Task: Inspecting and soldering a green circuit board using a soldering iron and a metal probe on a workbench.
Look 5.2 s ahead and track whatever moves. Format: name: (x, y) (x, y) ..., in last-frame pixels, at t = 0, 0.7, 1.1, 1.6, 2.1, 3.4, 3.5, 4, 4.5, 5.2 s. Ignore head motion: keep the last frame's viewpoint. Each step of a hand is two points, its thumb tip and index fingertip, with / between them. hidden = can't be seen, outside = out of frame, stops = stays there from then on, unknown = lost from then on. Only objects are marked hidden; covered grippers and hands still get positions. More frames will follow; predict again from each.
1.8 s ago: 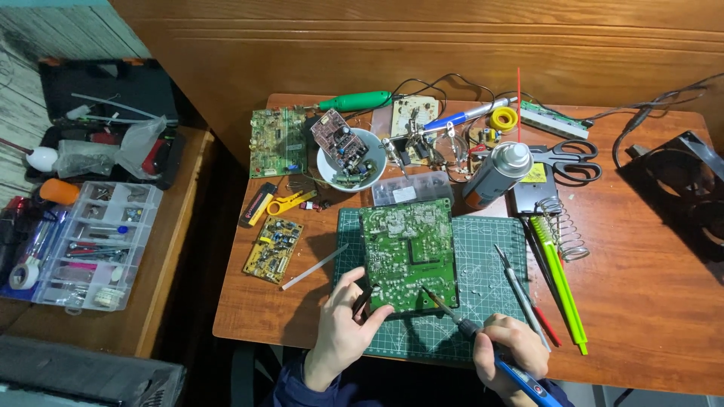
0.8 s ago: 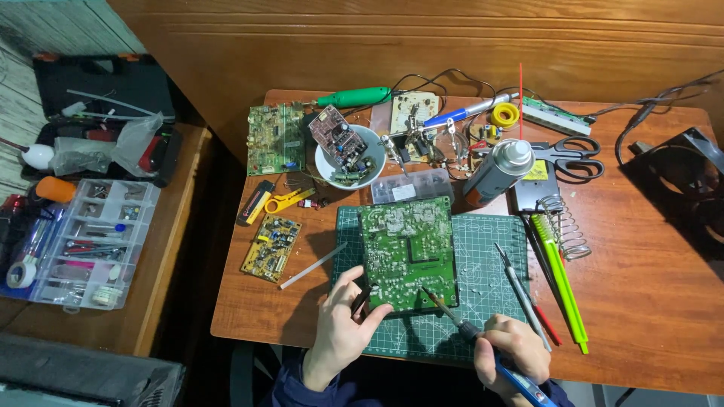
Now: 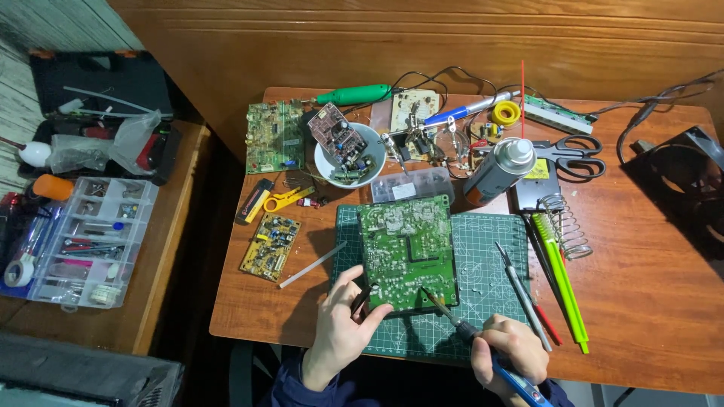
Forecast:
blue-handled soldering iron: (485, 349) (486, 349) (487, 349) (538, 359) (544, 372) (479, 348) (478, 348) (477, 348) (482, 348) (484, 350)
left hand: (386, 308)/(356, 313) (386, 308)/(366, 298) (387, 308)/(358, 312) stops
right hand: (476, 334)/(477, 344) (477, 336)/(478, 343) (478, 338)/(477, 342) (540, 343)/(531, 346) (528, 339)/(527, 356) (473, 337)/(472, 341) (471, 335)/(471, 341) (469, 337)/(469, 340) (475, 337)/(473, 341) (479, 336)/(476, 343)

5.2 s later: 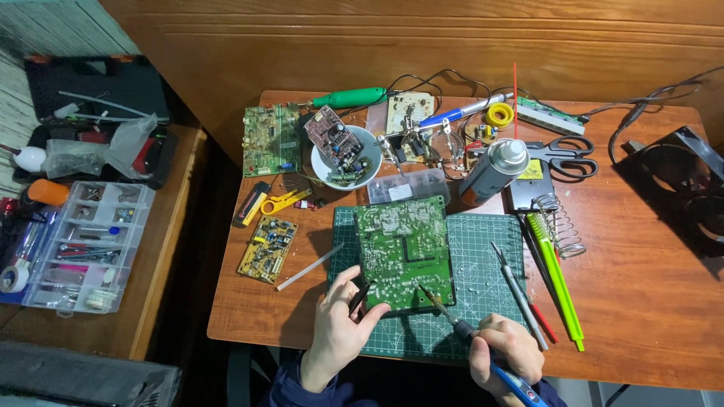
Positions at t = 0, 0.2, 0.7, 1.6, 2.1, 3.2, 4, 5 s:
blue-handled soldering iron: (482, 348) (482, 348) (482, 348) (484, 350) (486, 348) (514, 347) (504, 347) (488, 350)
left hand: (383, 308)/(355, 314) (385, 308)/(354, 315) (384, 309)/(356, 315) (383, 308)/(364, 293) (382, 307)/(363, 302) (384, 309)/(354, 315) stops
right hand: (476, 334)/(474, 342) (478, 337)/(475, 343) (478, 337)/(475, 340) (478, 337)/(474, 340) (483, 336)/(478, 339) (491, 327)/(493, 325) (480, 322)/(483, 326) (470, 336)/(472, 331)

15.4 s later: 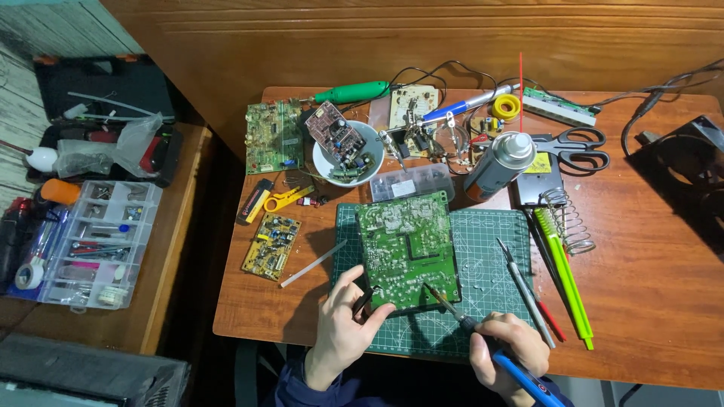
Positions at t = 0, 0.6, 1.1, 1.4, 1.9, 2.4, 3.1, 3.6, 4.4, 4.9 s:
blue-handled soldering iron: (492, 347) (495, 348) (484, 350) stops
right hand: (476, 332)/(476, 328) (481, 335)/(482, 331) (471, 337)/(473, 342) (463, 339)/(467, 342) (462, 338)/(464, 341) (460, 340)/(462, 343) (473, 336)/(471, 340) stops

